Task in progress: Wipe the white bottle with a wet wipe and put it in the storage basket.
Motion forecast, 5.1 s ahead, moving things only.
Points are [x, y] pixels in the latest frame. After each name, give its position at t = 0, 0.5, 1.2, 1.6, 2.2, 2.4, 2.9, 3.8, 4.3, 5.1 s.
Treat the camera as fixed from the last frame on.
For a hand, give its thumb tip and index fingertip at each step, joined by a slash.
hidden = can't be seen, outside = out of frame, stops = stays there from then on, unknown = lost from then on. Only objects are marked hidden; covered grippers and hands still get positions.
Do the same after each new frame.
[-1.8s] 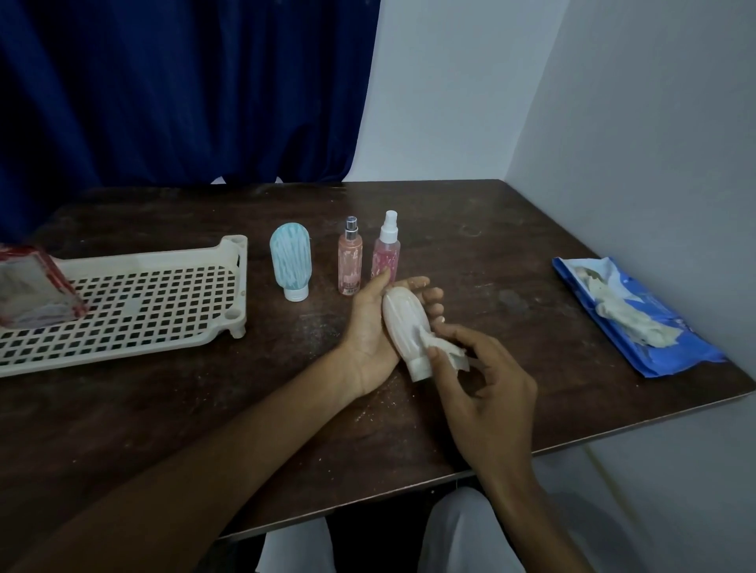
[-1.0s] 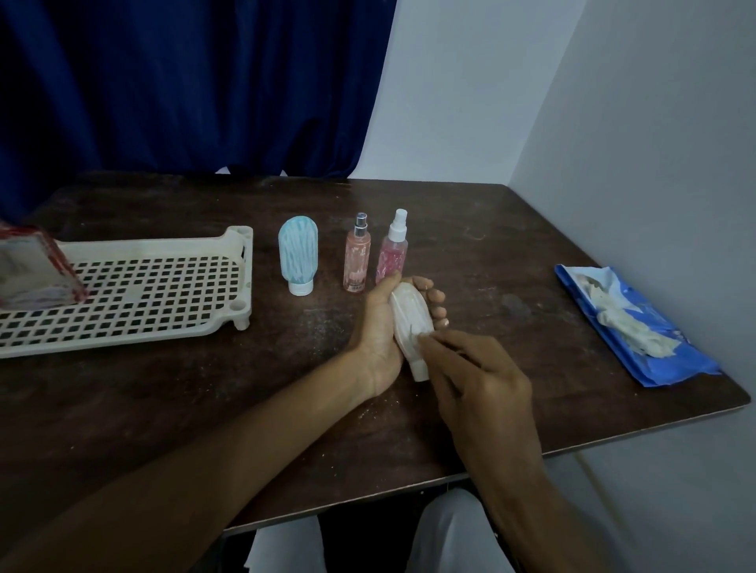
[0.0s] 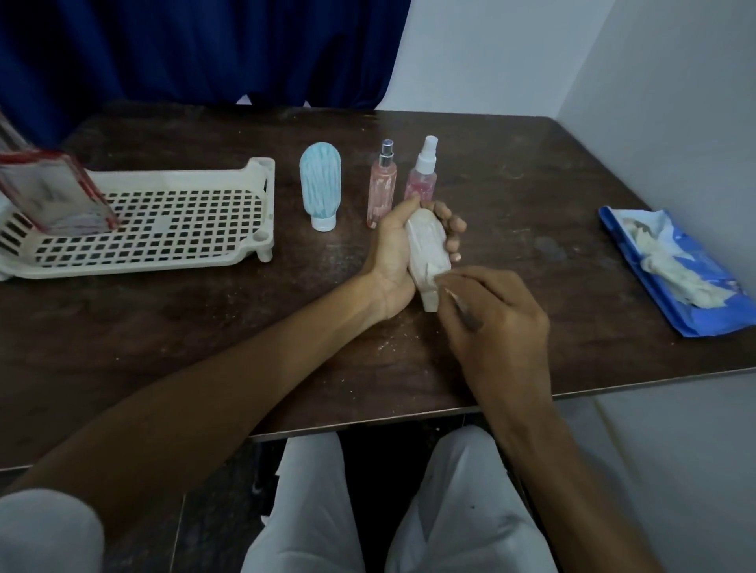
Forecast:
white squeeze bottle: [429, 256] [428, 262] [429, 259] [431, 258] [425, 238] [429, 257] stops
crumpled white wet wipe: [437, 285] [431, 269] [432, 273] [428, 273] [427, 265] [427, 262] [430, 247] [425, 234] [430, 233] [430, 226]
left hand: [422, 199]/[445, 221] [422, 201]/[444, 226] [420, 201]/[442, 227] [421, 199]/[444, 226] [415, 198]/[441, 231] [418, 198]/[445, 229] [424, 190]/[461, 225] [430, 200]/[456, 226] [430, 194]/[460, 229] [424, 184]/[461, 228]
right hand: [453, 290]/[450, 283] [447, 278]/[446, 266] [445, 285]/[443, 272] [445, 288]/[443, 270] [424, 275]/[424, 254] [435, 268]/[439, 254] [440, 256]/[443, 243] [431, 254]/[433, 238] [439, 252]/[439, 238] [434, 241]/[437, 229]

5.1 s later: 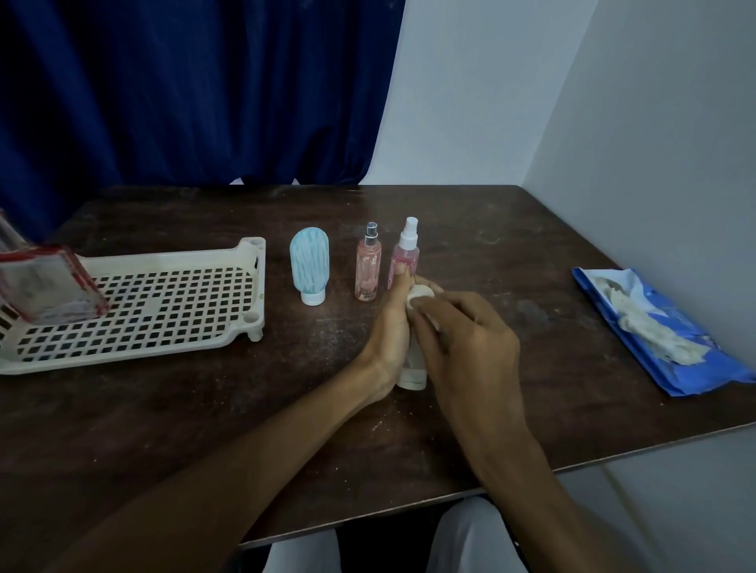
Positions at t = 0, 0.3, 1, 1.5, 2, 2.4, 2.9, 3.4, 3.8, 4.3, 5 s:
crumpled white wet wipe: [415, 302] [448, 307] [435, 305] [429, 308] [425, 311] [448, 318] [426, 322] [425, 334] [423, 346] [429, 348] [421, 304]
left hand: [406, 263]/[444, 302] [400, 259]/[451, 304] [409, 266]/[435, 301] [410, 271]/[439, 305] [416, 272]/[440, 306] [411, 263]/[439, 299] [416, 271]/[442, 307] [409, 273]/[439, 306] [405, 273]/[437, 308] [405, 276]/[437, 309] [407, 275]/[424, 299]
right hand: [419, 317]/[421, 305] [453, 311]/[448, 296] [441, 313]/[437, 300] [436, 322]/[431, 307] [438, 323]/[437, 309] [453, 309]/[450, 298] [434, 333]/[430, 316] [436, 341]/[432, 323] [436, 352]/[432, 337] [437, 351]/[433, 335] [433, 308]/[427, 300]

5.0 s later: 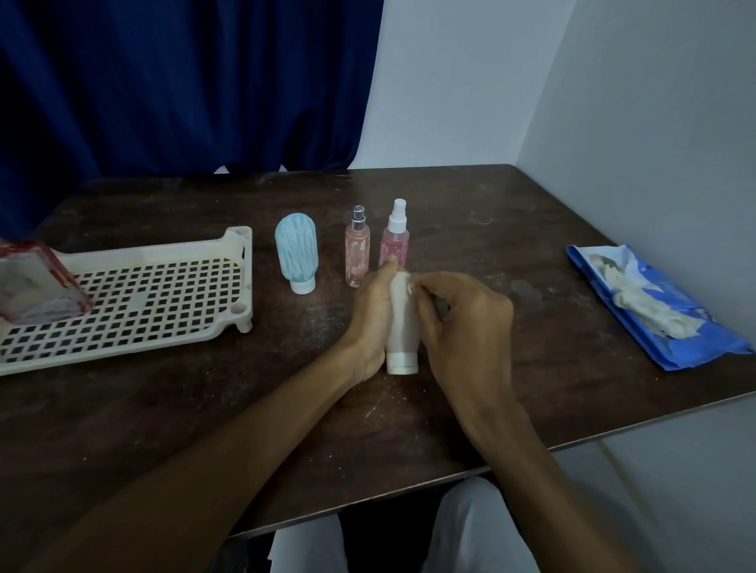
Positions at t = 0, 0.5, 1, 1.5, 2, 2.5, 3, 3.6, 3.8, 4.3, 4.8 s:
crumpled white wet wipe: [411, 287] [410, 309] [409, 333] [411, 332] [404, 330] [409, 293] [408, 345] [438, 338] [430, 339] stops
left hand: [396, 258]/[415, 282] [393, 250]/[424, 287] [402, 245]/[434, 283] [396, 239]/[417, 263] [408, 249]/[440, 272] [418, 267]/[440, 278] [410, 263]/[434, 280] [391, 263]/[427, 259] [389, 265]/[417, 266] [386, 271]/[411, 277] [387, 272]/[415, 280]
right hand: [423, 290]/[417, 282] [406, 329]/[394, 314] [423, 339]/[419, 316] [423, 340]/[425, 318] [418, 339]/[412, 317] [421, 297]/[420, 282] [408, 343]/[402, 330] [437, 339]/[437, 326] [421, 334]/[421, 322] [423, 346]/[419, 334] [428, 343]/[423, 329]

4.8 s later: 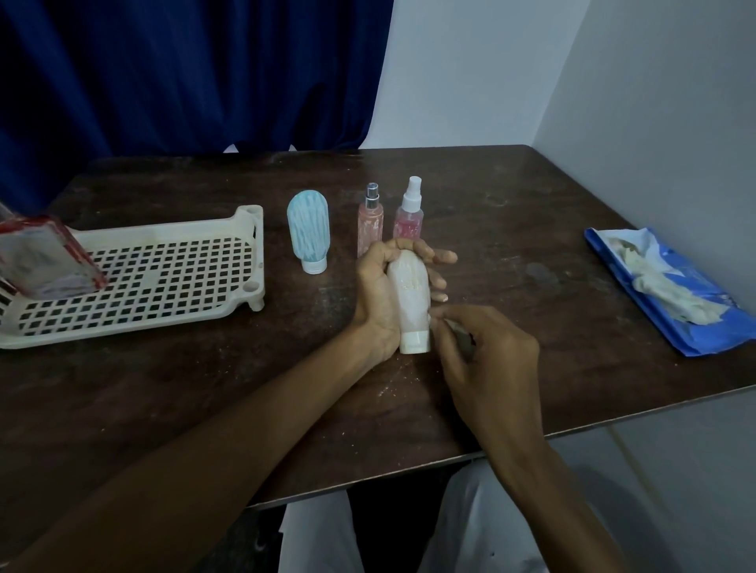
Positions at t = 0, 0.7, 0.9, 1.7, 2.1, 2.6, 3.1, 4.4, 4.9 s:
crumpled white wet wipe: [446, 326] [442, 321] [440, 315] [436, 310] [433, 308] [422, 324] [426, 324] [425, 295] [420, 294]
left hand: [402, 253]/[432, 260] [398, 249]/[428, 257] [398, 249]/[428, 258] [398, 250]/[428, 260] [399, 249]/[428, 257] [402, 248]/[432, 257] [404, 251]/[438, 254] stops
right hand: [444, 325]/[439, 311] [436, 314]/[430, 303] [430, 308]/[427, 294] [428, 304]/[427, 294] [421, 303]/[428, 288] [405, 320]/[422, 291] [418, 318]/[419, 301] [427, 297]/[429, 282] [424, 298]/[424, 285]

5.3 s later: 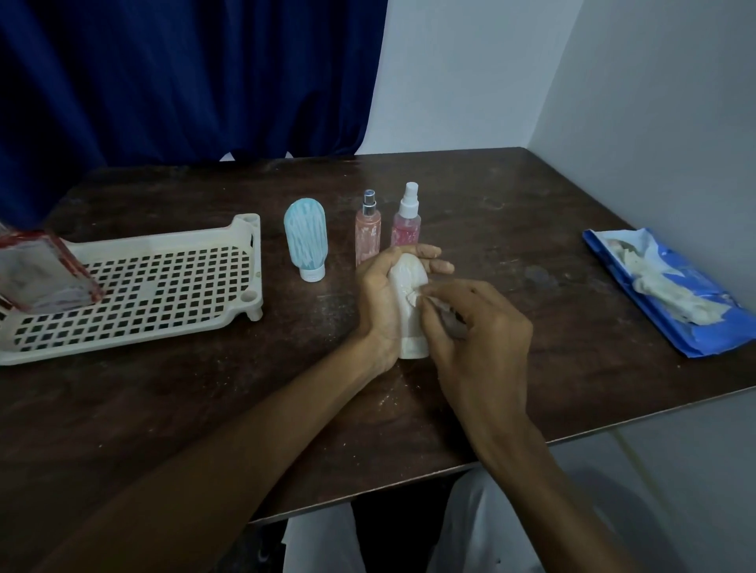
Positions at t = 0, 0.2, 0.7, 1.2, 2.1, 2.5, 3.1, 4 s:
crumpled white wet wipe: [423, 299] [428, 320] [426, 307] [417, 290] [416, 295] [419, 309] [404, 273] [403, 265]
right hand: [430, 304]/[428, 290] [419, 317]/[418, 302] [423, 308]/[422, 296] [426, 293]/[424, 281] [428, 300]/[424, 285] [429, 311]/[427, 301] [420, 280]/[418, 265] [416, 267]/[415, 253]

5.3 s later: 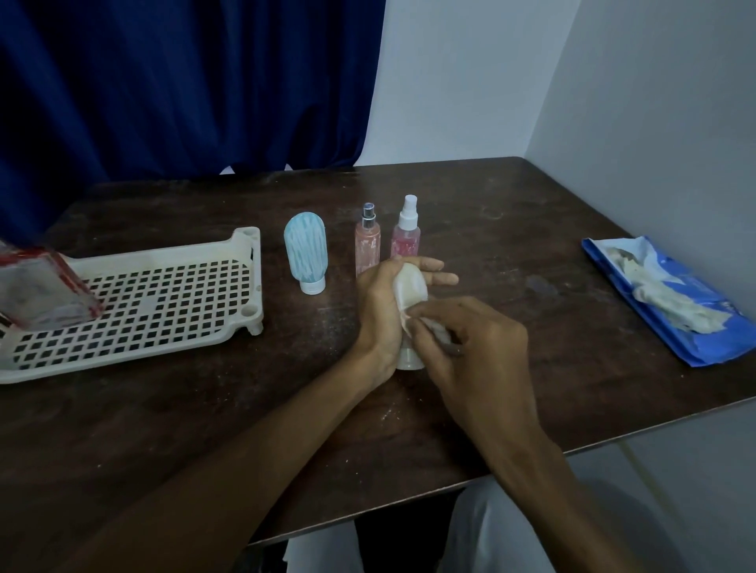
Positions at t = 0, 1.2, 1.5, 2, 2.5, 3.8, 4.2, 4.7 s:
white squeeze bottle: [409, 312] [407, 317] [406, 316] [403, 310] [405, 314] [407, 320] [395, 313] [392, 303]
crumpled white wet wipe: [411, 323] [407, 275] [408, 303] [413, 326] [413, 279] [414, 281] [408, 346] [445, 342]
left hand: [398, 260]/[437, 271] [401, 260]/[416, 278] [398, 260]/[437, 276] [395, 258]/[433, 278] [394, 261]/[415, 279] [395, 238]/[407, 280] [376, 230]/[398, 273] [350, 229]/[390, 258]
right hand: [420, 322]/[416, 308] [424, 282]/[418, 272] [419, 311]/[413, 301] [414, 325]/[408, 320] [428, 281]/[420, 272] [429, 277]/[423, 267] [423, 339]/[411, 324] [448, 329]/[443, 322]

